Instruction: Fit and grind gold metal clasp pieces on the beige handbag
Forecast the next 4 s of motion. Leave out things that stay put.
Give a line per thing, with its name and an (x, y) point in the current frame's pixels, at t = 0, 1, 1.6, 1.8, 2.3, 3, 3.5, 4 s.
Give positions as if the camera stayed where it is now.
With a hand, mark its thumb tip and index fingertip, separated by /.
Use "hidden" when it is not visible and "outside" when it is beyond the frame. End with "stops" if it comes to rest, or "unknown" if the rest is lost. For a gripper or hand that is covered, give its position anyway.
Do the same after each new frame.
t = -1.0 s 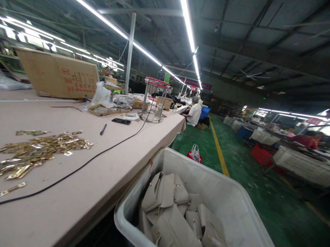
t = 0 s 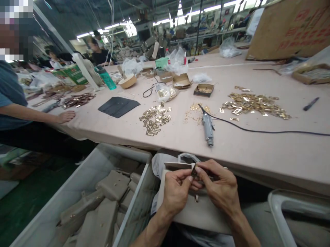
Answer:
beige handbag: (195, 206) (192, 205) (194, 207) (194, 208) (196, 210) (195, 208) (194, 208) (198, 214)
left hand: (198, 176)/(200, 172) (195, 179)/(199, 175) (198, 180)/(200, 177) (198, 181)/(200, 176) (199, 182)/(202, 177) (196, 175)/(196, 179) (193, 176)/(195, 180) (192, 169)/(194, 174)
right hand: (200, 169)/(196, 168) (196, 169)/(193, 169) (197, 170)/(193, 171) (198, 171)/(195, 171) (198, 172)/(195, 171) (201, 178)/(194, 175) (201, 183)/(190, 175) (202, 168)/(195, 170)

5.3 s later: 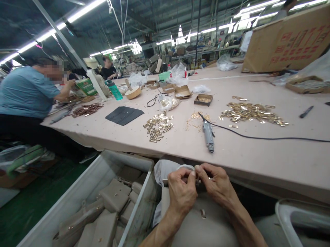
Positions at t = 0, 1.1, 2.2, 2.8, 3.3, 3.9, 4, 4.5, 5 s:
beige handbag: (200, 221) (198, 225) (189, 199) (187, 184) (187, 191) (197, 207) (198, 209) (197, 213) (197, 217)
gold clasp front plate: (196, 176) (195, 175) (182, 168) (180, 164) (177, 159) hidden hidden hidden hidden
gold clasp backing plate: hidden hidden hidden (170, 120) (171, 125) (187, 162) (188, 163) (189, 166) (188, 168)
left hand: (195, 170)/(198, 179) (198, 174)/(195, 176) (183, 166)/(184, 170) (180, 164)/(181, 168) (178, 161)/(180, 164) (187, 164)/(192, 163) (188, 165)/(193, 163) (190, 170)/(195, 167) (189, 171)/(194, 168)
right hand: (197, 169)/(200, 179) (196, 166)/(196, 173) (180, 159)/(183, 165) (173, 126)/(170, 123) (171, 125)/(170, 125) (187, 156)/(187, 157) (187, 157)/(188, 159) (189, 160)/(189, 162) (188, 163)/(187, 163)

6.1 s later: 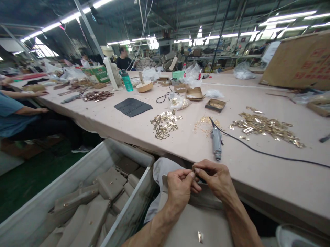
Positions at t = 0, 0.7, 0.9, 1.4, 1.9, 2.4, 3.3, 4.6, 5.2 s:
beige handbag: (199, 223) (199, 224) (197, 223) (198, 218) (199, 208) (198, 200) (206, 178) (207, 180) (207, 181)
gold clasp backing plate: (195, 172) (196, 173) (196, 173) (195, 173) (194, 171) (193, 170) (196, 163) stops
grey corded electric screwdriver: (217, 143) (217, 143) (217, 143) (217, 143) (216, 140) (260, 130) (242, 127) stops
left hand: (197, 172)/(198, 176) (199, 173)/(199, 179) (199, 175)/(198, 179) (198, 173)/(197, 180) (195, 172)/(196, 179) (194, 170)/(194, 175) (197, 163)/(196, 170) stops
right hand: (196, 169)/(195, 168) (199, 175)/(194, 168) (199, 175)/(196, 172) (198, 170)/(196, 170) (212, 142)/(221, 139) (243, 122)/(250, 123) (236, 118)/(240, 122) stops

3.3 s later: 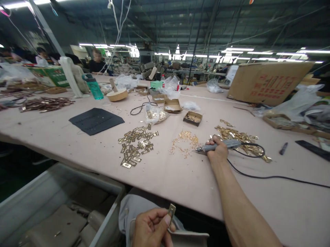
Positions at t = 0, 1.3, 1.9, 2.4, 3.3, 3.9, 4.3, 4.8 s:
beige handbag: (186, 240) (187, 244) (187, 246) outside outside outside stops
grey corded electric screwdriver: (221, 146) (220, 146) (221, 146) (220, 145) (219, 183) (198, 190) (180, 195) (173, 195)
left hand: (173, 215)/(173, 219) (173, 215)/(173, 220) (172, 216)/(172, 221) (173, 216)/(173, 222) (172, 209)/(172, 212) stops
right hand: (214, 137)/(218, 141) (213, 137)/(217, 141) (213, 139)/(218, 141) (213, 138)/(217, 140) (200, 172)/(209, 171) (179, 179)/(188, 177) (160, 191)/(171, 188) (154, 196)/(165, 198)

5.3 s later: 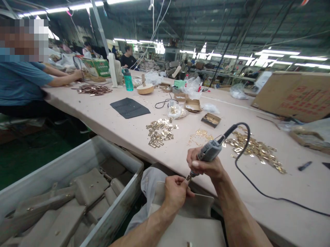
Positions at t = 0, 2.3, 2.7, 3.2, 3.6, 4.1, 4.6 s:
beige handbag: (190, 225) (197, 201) (197, 202) (196, 203) (196, 204) (192, 218) (189, 232)
grey corded electric screwdriver: (206, 154) (230, 144) (232, 144) (232, 144) (233, 144) (238, 145) (226, 165)
left hand: (188, 179)/(188, 182) (191, 173)/(187, 179) (191, 173)/(187, 179) (192, 174)/(187, 179) (192, 174)/(188, 179) (191, 175)/(187, 178) (187, 179)/(186, 177)
right hand: (195, 163)/(197, 164) (226, 137)/(229, 139) (227, 137)/(231, 139) (228, 138)/(231, 140) (228, 138)/(231, 140) (234, 138)/(237, 140) (211, 160)/(217, 162)

